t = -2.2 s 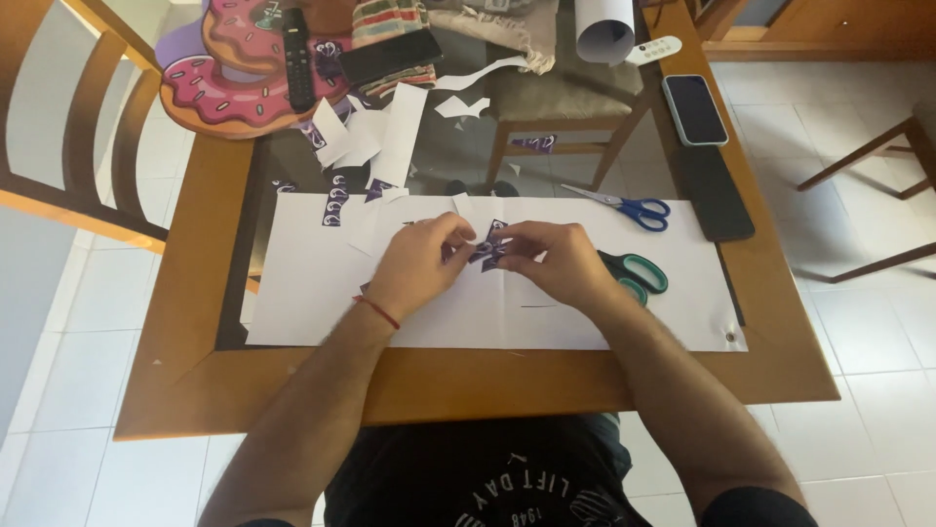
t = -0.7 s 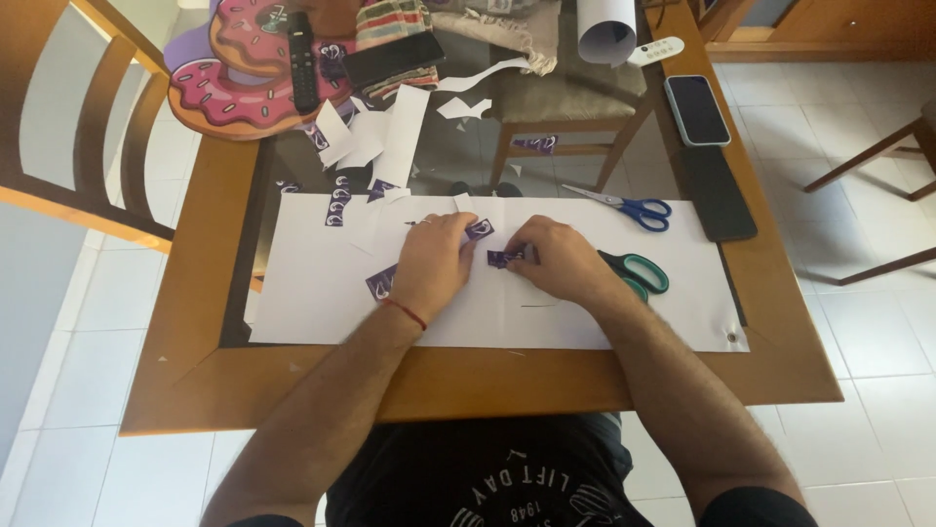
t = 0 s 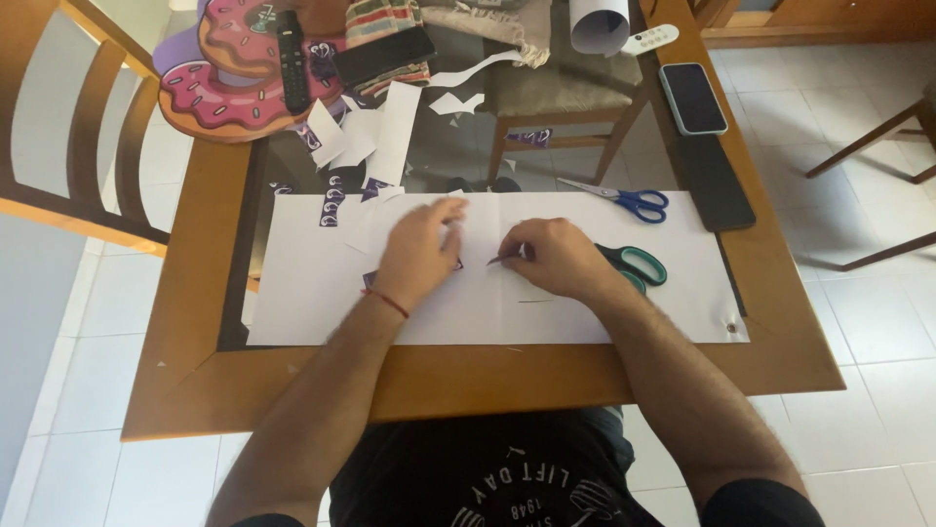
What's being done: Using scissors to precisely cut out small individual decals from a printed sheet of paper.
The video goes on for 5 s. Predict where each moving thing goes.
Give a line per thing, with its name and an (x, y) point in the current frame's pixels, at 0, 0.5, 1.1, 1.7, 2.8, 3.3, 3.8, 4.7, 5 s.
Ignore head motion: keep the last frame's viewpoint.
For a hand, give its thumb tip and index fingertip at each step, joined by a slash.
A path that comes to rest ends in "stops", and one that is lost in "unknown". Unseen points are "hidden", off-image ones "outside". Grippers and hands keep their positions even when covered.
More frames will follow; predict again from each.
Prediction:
green-handled scissors: (629, 265) (629, 265) (629, 265) (629, 265) (629, 265) (629, 265) (629, 265) (611, 250) (608, 254)
strip of purple decals: (409, 272) (409, 272) (409, 272) (409, 272) (409, 272) (409, 272) (409, 272) (352, 180) (378, 172)
small stack of cut purple decals: (503, 258) (501, 260) (486, 251) (483, 258) (363, 168) (254, 27) outside (274, 37) (274, 37)
left hand: (456, 232)/(465, 204) (464, 222)/(462, 218) (485, 247)/(484, 226) (483, 269)/(488, 253) (448, 214)/(447, 191) (312, 74)/(314, 69) (316, 62)/(314, 71) (447, 231)/(439, 223) (470, 193)/(458, 191)
right hand: (509, 264)/(503, 254) (509, 256)/(497, 250) (508, 254)/(496, 234) (501, 253)/(490, 240) (486, 239)/(487, 214) (490, 265)/(486, 255) (491, 264)/(488, 255) (637, 274)/(626, 243) (636, 278)/(624, 250)

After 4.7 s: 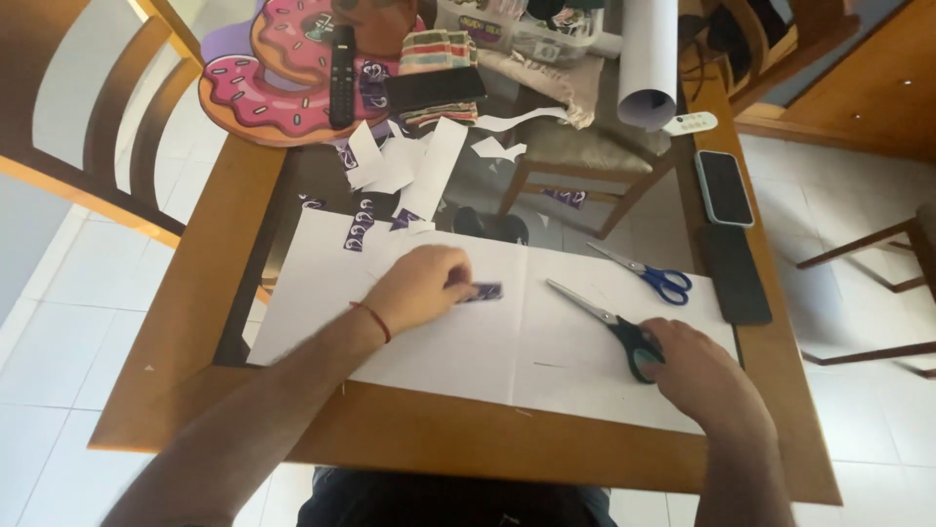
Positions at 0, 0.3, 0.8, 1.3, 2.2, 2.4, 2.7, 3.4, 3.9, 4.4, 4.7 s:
green-handled scissors: (614, 325) (612, 329) (587, 293) (570, 305) (558, 335) (556, 335) (554, 338) (550, 338) (560, 340) stops
strip of purple decals: (471, 293) (503, 270) (520, 319) (518, 315) (502, 302) (502, 301) (503, 306) (507, 306) (502, 303) stops
left hand: (473, 294)/(466, 284) (505, 264)/(493, 259) (521, 308)/(519, 314) (519, 312)/(522, 315) (512, 301)/(510, 307) (511, 302)/(509, 309) (510, 304)/(508, 307) stops
right hand: (654, 366)/(644, 332) (653, 369)/(642, 339) (573, 347)/(581, 275) (548, 346)/(551, 302) (545, 380)/(542, 331) (544, 380)/(539, 331) (548, 383)/(539, 336) (543, 386)/(535, 332) (556, 382)/(541, 339) stops

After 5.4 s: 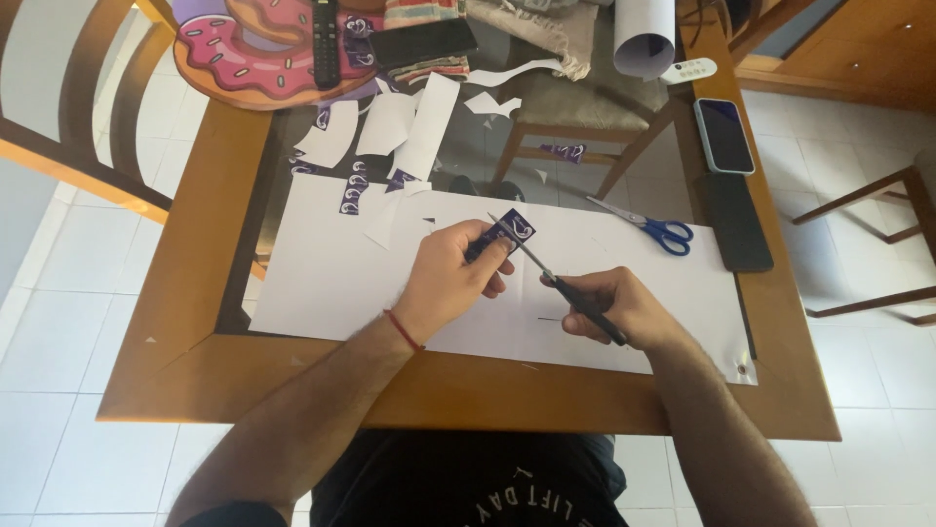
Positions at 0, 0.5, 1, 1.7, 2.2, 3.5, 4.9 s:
green-handled scissors: (562, 287) (565, 289) (564, 289) (561, 289) (561, 288) (609, 337) (584, 337)
strip of purple decals: (500, 237) (501, 238) (502, 239) (500, 239) (501, 240) (500, 329) (529, 300)
left hand: (506, 243)/(510, 252) (509, 246)/(511, 255) (510, 246)/(510, 255) (509, 247)/(511, 255) (509, 248)/(513, 259) (513, 323)/(534, 293) (537, 307)/(539, 325)
right hand: (553, 324)/(544, 284) (554, 323)/(543, 284) (558, 326)/(545, 287) (557, 327)/(546, 288) (557, 329)/(547, 291) (598, 384)/(596, 341) (579, 383)/(570, 341)

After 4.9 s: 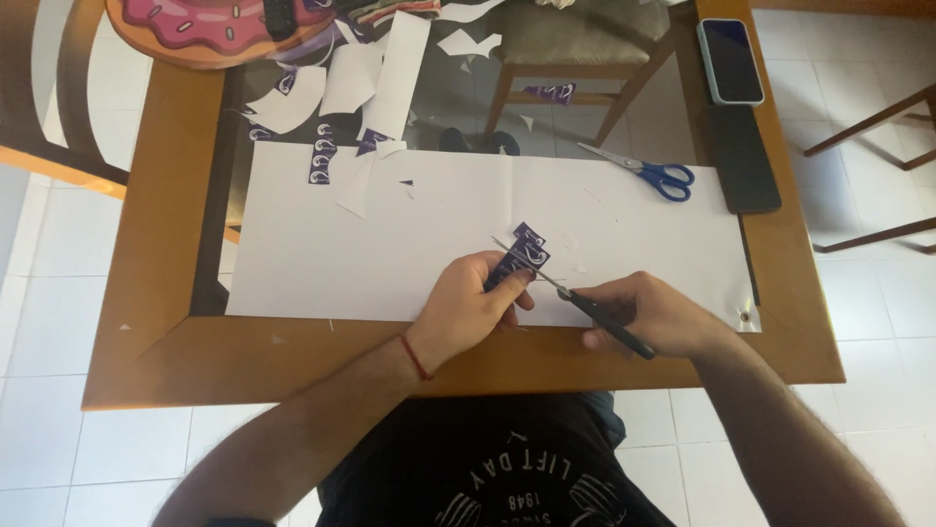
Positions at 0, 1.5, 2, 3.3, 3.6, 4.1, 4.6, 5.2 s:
green-handled scissors: (576, 299) (576, 299) (577, 299) (602, 283) (584, 291) stops
left hand: (523, 272)/(527, 290) (526, 271)/(529, 296) (528, 270)/(529, 299) (520, 253)/(527, 274) (530, 257)/(535, 281) (526, 261)/(532, 287) stops
right hand: (572, 348)/(563, 303) (578, 341)/(570, 301) (578, 341)/(571, 302) (594, 337)/(587, 285) (581, 343)/(573, 292) (575, 341)/(567, 293) (575, 341)/(565, 295) (583, 337)/(573, 295)

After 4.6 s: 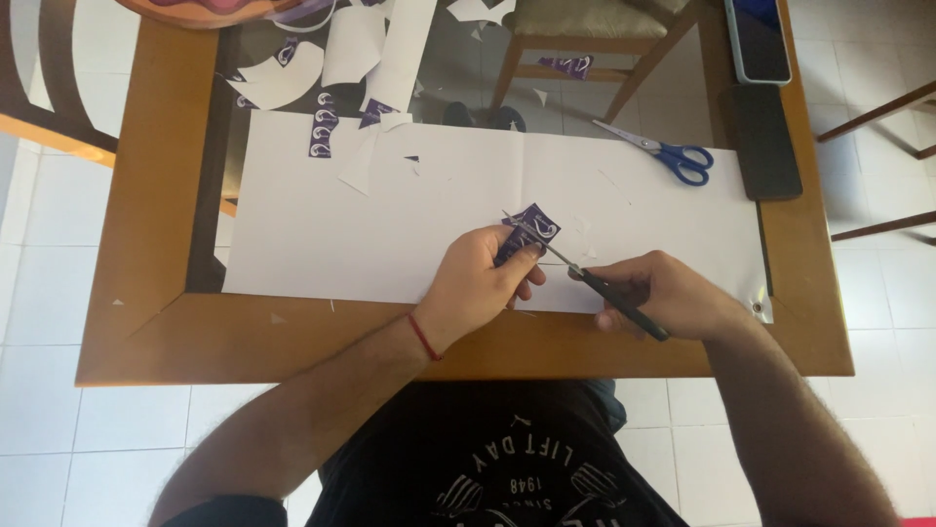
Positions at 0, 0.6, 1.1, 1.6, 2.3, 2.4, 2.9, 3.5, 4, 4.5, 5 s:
green-handled scissors: (591, 280) (590, 279) (589, 278) (610, 272) (601, 283) stops
left hand: (535, 247)/(540, 272) (535, 249)/(541, 275) (536, 249)/(539, 276) (530, 251)/(543, 249) (541, 254)/(550, 273) stops
right hand: (583, 327)/(574, 279) (592, 324)/(582, 280) (593, 323)/(586, 283) (599, 327)/(596, 277) (598, 332)/(590, 286) stops

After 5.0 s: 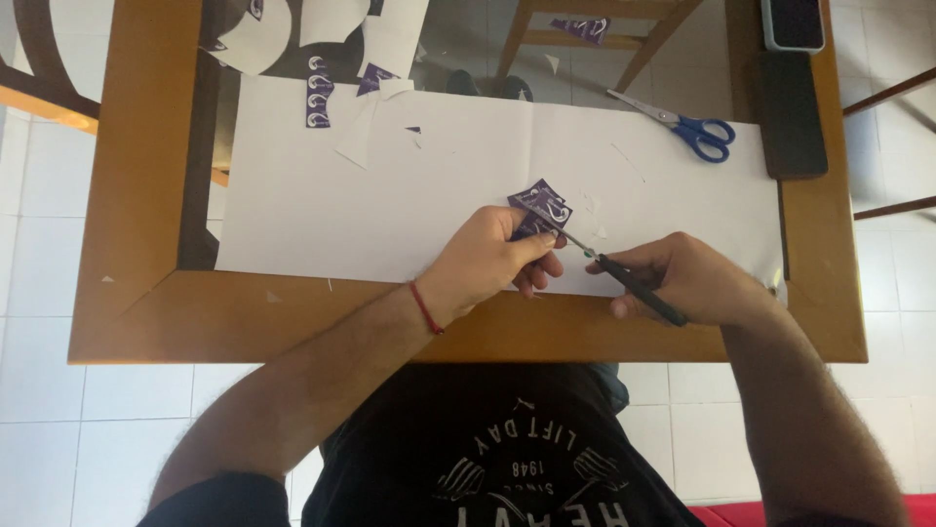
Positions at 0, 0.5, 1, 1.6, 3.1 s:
green-handled scissors: (607, 263) (630, 254) (621, 265) stops
left hand: (552, 236)/(558, 259) (544, 230)/(559, 233) (560, 237)/(564, 254) (559, 242)/(563, 260) (547, 242)/(552, 258)
right hand: (606, 311)/(597, 264) (632, 306)/(611, 260) (621, 314)/(645, 303) (619, 316)/(607, 293) (628, 311)/(618, 281)

